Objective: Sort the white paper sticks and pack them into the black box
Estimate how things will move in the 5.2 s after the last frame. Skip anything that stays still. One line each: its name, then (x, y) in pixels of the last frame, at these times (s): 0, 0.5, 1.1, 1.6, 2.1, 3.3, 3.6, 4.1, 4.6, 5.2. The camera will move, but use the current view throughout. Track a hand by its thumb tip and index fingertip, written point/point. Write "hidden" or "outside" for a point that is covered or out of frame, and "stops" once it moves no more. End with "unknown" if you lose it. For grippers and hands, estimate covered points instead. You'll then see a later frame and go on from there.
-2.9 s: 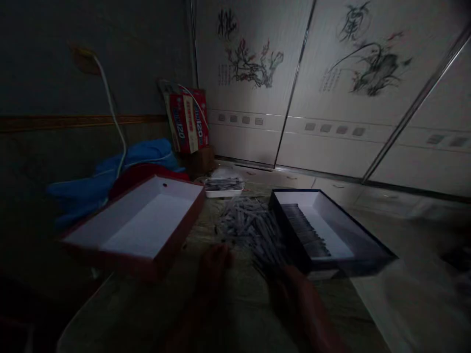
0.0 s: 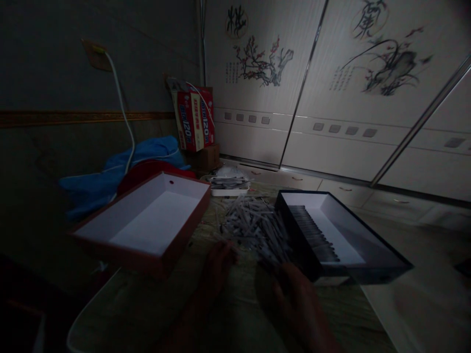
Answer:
white pen-like stick: (229, 242) (230, 245) (235, 252) (228, 240) (227, 239) (233, 244) (241, 252) (241, 250) (242, 252) (243, 253)
thin pen refill: (268, 269) (256, 268) (251, 262) hidden hidden hidden hidden hidden hidden hidden
left hand: (231, 245)/(231, 248) (230, 245)/(231, 246) (249, 263)/(249, 264) (220, 245)/(219, 241) (219, 244)/(218, 240) (231, 246)/(230, 244) (239, 251)/(240, 249) stops
right hand: (278, 282)/(275, 285) (267, 285)/(261, 291) (267, 276)/(261, 275) (257, 260)/(253, 262) (244, 248)/(238, 248) (262, 256)/(259, 259) (264, 265)/(263, 262) stops

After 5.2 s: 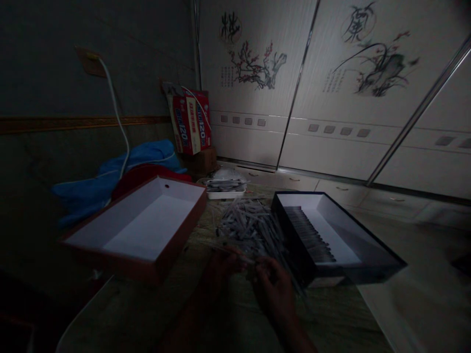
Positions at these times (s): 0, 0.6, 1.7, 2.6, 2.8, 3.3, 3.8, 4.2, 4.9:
white pen-like stick: (238, 257) (240, 260) (240, 259) (239, 258) (239, 256) (239, 258) (239, 259) (238, 258) (256, 252)
left hand: (236, 255)/(237, 254) (240, 258)/(240, 257) (239, 257)/(240, 257) (240, 257)/(240, 257) (238, 255)/(238, 255) (238, 255)/(238, 255) (240, 258)/(240, 257) (248, 271)/(248, 267) (233, 234)/(234, 234)
right hand: (258, 267)/(256, 263) (262, 265)/(260, 281) (260, 268)/(257, 280) (259, 268)/(255, 281) (258, 268)/(255, 278) (259, 268)/(255, 278) (260, 269)/(257, 288) (251, 277)/(247, 260) (264, 266)/(259, 260)

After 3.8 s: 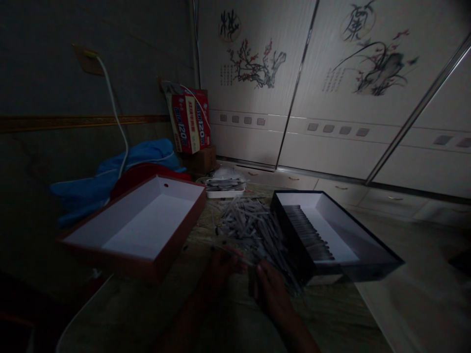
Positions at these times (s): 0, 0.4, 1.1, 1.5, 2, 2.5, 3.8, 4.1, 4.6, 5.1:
white pen-like stick: (238, 258) (237, 257) (255, 250) (253, 252) (238, 261) (239, 264) (238, 268) (313, 213) hidden hidden
left hand: (239, 256)/(239, 256) (247, 269)/(247, 266) (233, 233)/(233, 233) (229, 230)/(231, 230) (228, 248)/(229, 249) (228, 251)/(229, 253) (232, 250)/(236, 254) stops
right hand: (260, 267)/(257, 286) (250, 276)/(247, 259) (264, 264)/(258, 259) (263, 266)/(257, 267) (251, 274)/(246, 280) (249, 276)/(247, 284) (247, 272)/(245, 287) (321, 235)/(312, 230) unknown

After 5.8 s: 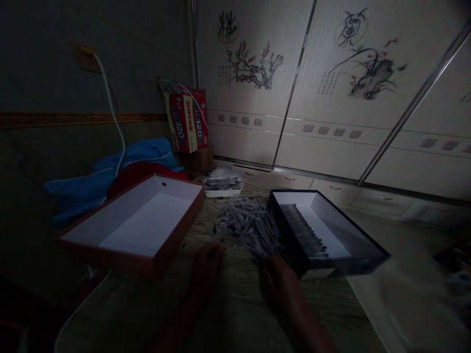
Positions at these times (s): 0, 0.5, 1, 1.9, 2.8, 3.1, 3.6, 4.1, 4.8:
white pen-like stick: hidden (236, 232) (233, 249) (221, 243) (219, 245) (220, 243) (221, 243) (220, 240) (213, 239)
thin pen refill: hidden hidden hidden hidden (260, 266) (251, 272) (248, 270) (262, 252) (226, 241)
left hand: (224, 246)/(227, 250) (221, 244)/(224, 249) (238, 257)/(242, 265) (225, 245)/(230, 252) (225, 246)/(229, 249) (223, 245)/(226, 245) (228, 248)/(229, 249) (218, 246)/(218, 243) (204, 240)/(204, 236)
right hand: (267, 270)/(262, 269) (244, 242)/(240, 240) (253, 272)/(251, 270) (277, 267)/(274, 264) (267, 279)/(265, 275) (260, 288)/(254, 282) (258, 286)/(252, 281) (275, 256)/(267, 256) (231, 247)/(228, 247)

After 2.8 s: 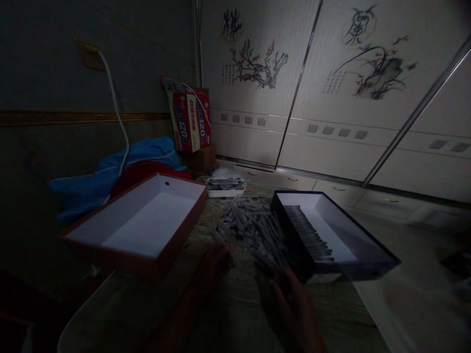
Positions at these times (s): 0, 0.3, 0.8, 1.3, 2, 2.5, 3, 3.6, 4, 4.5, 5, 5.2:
white pen-like stick: (223, 246) (223, 244) (225, 244) (223, 241) (217, 240) (216, 238) (229, 246) (239, 253) stops
thin pen refill: (265, 269) (255, 275) (252, 273) (267, 254) (229, 242) hidden hidden hidden hidden hidden hidden hidden
left hand: (229, 247)/(232, 251) (227, 246)/(229, 246) (232, 250)/(233, 251) (221, 247)/(221, 244) (207, 240)/(207, 237) (208, 241)/(207, 238) (230, 249)/(232, 246) (235, 251)/(236, 249) stops
right hand: (272, 282)/(270, 279) (265, 292)/(258, 285) (262, 290)/(257, 284) (281, 259)/(271, 259) (235, 249)/(231, 248) (231, 245)/(225, 245) (261, 257)/(257, 256) (257, 264)/(256, 261) (257, 264)/(256, 261) (256, 264)/(255, 263) (259, 264)/(255, 275) (257, 266)/(253, 270)

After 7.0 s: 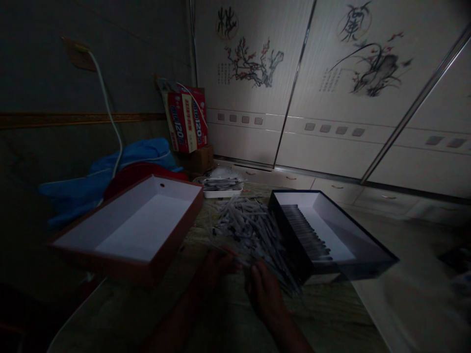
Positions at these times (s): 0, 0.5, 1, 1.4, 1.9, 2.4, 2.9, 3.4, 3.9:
white pen-like stick: (238, 260) (239, 260) (239, 260) (236, 259) (259, 257) (259, 253) (256, 250) (235, 262) (237, 265)
left hand: (233, 255)/(234, 255) (233, 255)/(235, 255) (233, 255)/(234, 255) (238, 262)/(239, 261) (241, 253)/(246, 249) (243, 244)/(250, 238) (238, 239)/(238, 234) (220, 243)/(219, 241) (229, 249)/(228, 249)
right hand: (253, 270)/(249, 279) (253, 270)/(249, 279) (253, 269)/(248, 281) (251, 272)/(247, 267) (271, 260)/(266, 260) (271, 259)/(266, 259) (268, 263)/(264, 261) (246, 279)/(241, 281) (246, 278)/(244, 283)

